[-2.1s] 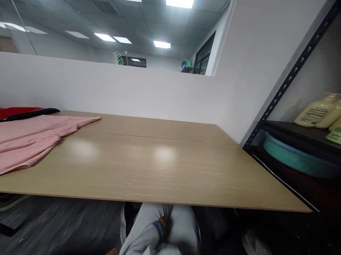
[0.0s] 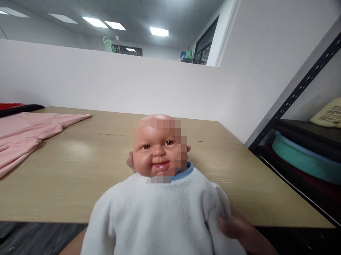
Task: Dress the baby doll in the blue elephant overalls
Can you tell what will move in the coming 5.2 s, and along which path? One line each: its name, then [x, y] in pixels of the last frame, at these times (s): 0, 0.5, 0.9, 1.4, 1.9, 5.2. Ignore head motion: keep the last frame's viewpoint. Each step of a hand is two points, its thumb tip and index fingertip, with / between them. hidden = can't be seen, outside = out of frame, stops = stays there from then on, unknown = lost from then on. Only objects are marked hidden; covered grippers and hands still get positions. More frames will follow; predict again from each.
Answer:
baby doll in white outfit: [161, 223] [165, 179] [166, 161] [165, 153] [164, 151] [164, 149]
right hand: [213, 211]/[190, 186] [183, 157]/[178, 159] [185, 148]/[178, 156] [183, 154]/[188, 146] [183, 160]/[188, 148] [186, 156]/[191, 145]

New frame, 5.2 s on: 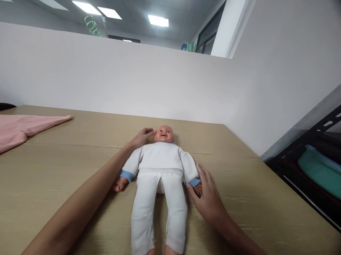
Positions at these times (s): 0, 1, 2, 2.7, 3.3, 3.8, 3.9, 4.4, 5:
blue elephant overalls: hidden outside outside outside hidden outside outside [166, 236] [167, 211]
right hand: [191, 183]/[196, 165] outside outside outside unknown

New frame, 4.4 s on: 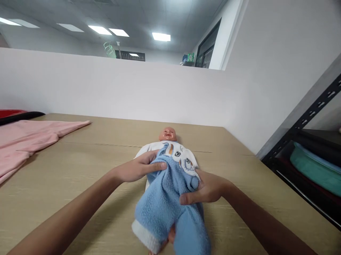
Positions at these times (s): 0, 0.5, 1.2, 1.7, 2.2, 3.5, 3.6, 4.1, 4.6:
blue elephant overalls: [172, 191] [172, 177] [167, 217] [168, 206] [161, 224] [166, 203] [167, 202] [175, 201] [176, 196]
left hand: [167, 165]/[170, 164] [164, 164]/[166, 171] [158, 232]/[160, 208] [151, 196]/[151, 190] [149, 223]/[151, 207] [145, 199]/[148, 179] [143, 202]/[146, 179] [173, 191]/[175, 172] [176, 185]/[176, 181]
right hand: [181, 199]/[167, 168] [180, 184]/[163, 163] [170, 232]/[163, 207] [173, 196]/[173, 193] [167, 222]/[166, 221] [174, 191]/[172, 181] [176, 188]/[172, 177] [187, 186]/[178, 175] [192, 206]/[186, 200]

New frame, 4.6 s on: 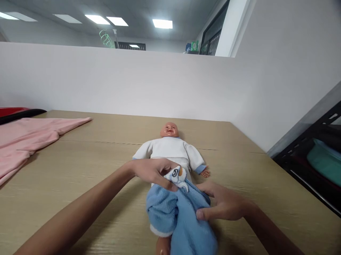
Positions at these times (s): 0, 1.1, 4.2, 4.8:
blue elephant overalls: [180, 205] [183, 207] [185, 222] [179, 205]
left hand: [179, 194]/[179, 187] [192, 201]/[196, 205] [183, 224]/[189, 192] [174, 213]/[173, 190]
right hand: [198, 217]/[191, 207] [217, 245]/[184, 201] unknown

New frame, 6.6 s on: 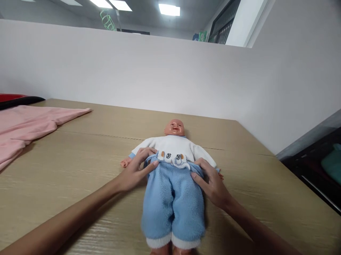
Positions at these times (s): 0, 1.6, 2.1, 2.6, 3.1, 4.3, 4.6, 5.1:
blue elephant overalls: [174, 190] [174, 178] [175, 175] [175, 177] [176, 178] [173, 177] [171, 174] [171, 175]
left hand: [157, 162]/[157, 161] [153, 155]/[156, 154] [162, 146]/[161, 148] unknown
right hand: [192, 171]/[193, 171] [202, 163]/[193, 158] [194, 147]/[194, 152] unknown

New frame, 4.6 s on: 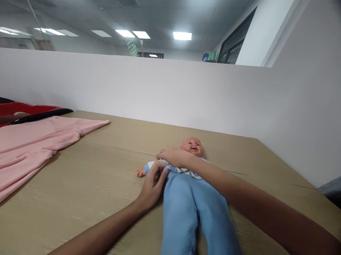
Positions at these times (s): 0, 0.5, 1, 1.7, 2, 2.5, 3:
baby doll in white outfit: [188, 176] [189, 179] stops
left hand: [168, 170]/[171, 171] [161, 178]/[166, 176] [159, 163]/[161, 165] [172, 155]/[171, 157] unknown
right hand: [165, 163]/[160, 163] [177, 158]/[168, 154] [173, 166]/[175, 166] [179, 160]/[181, 161] [186, 157]/[189, 159] [204, 165]/[205, 167] [249, 207]/[245, 193]

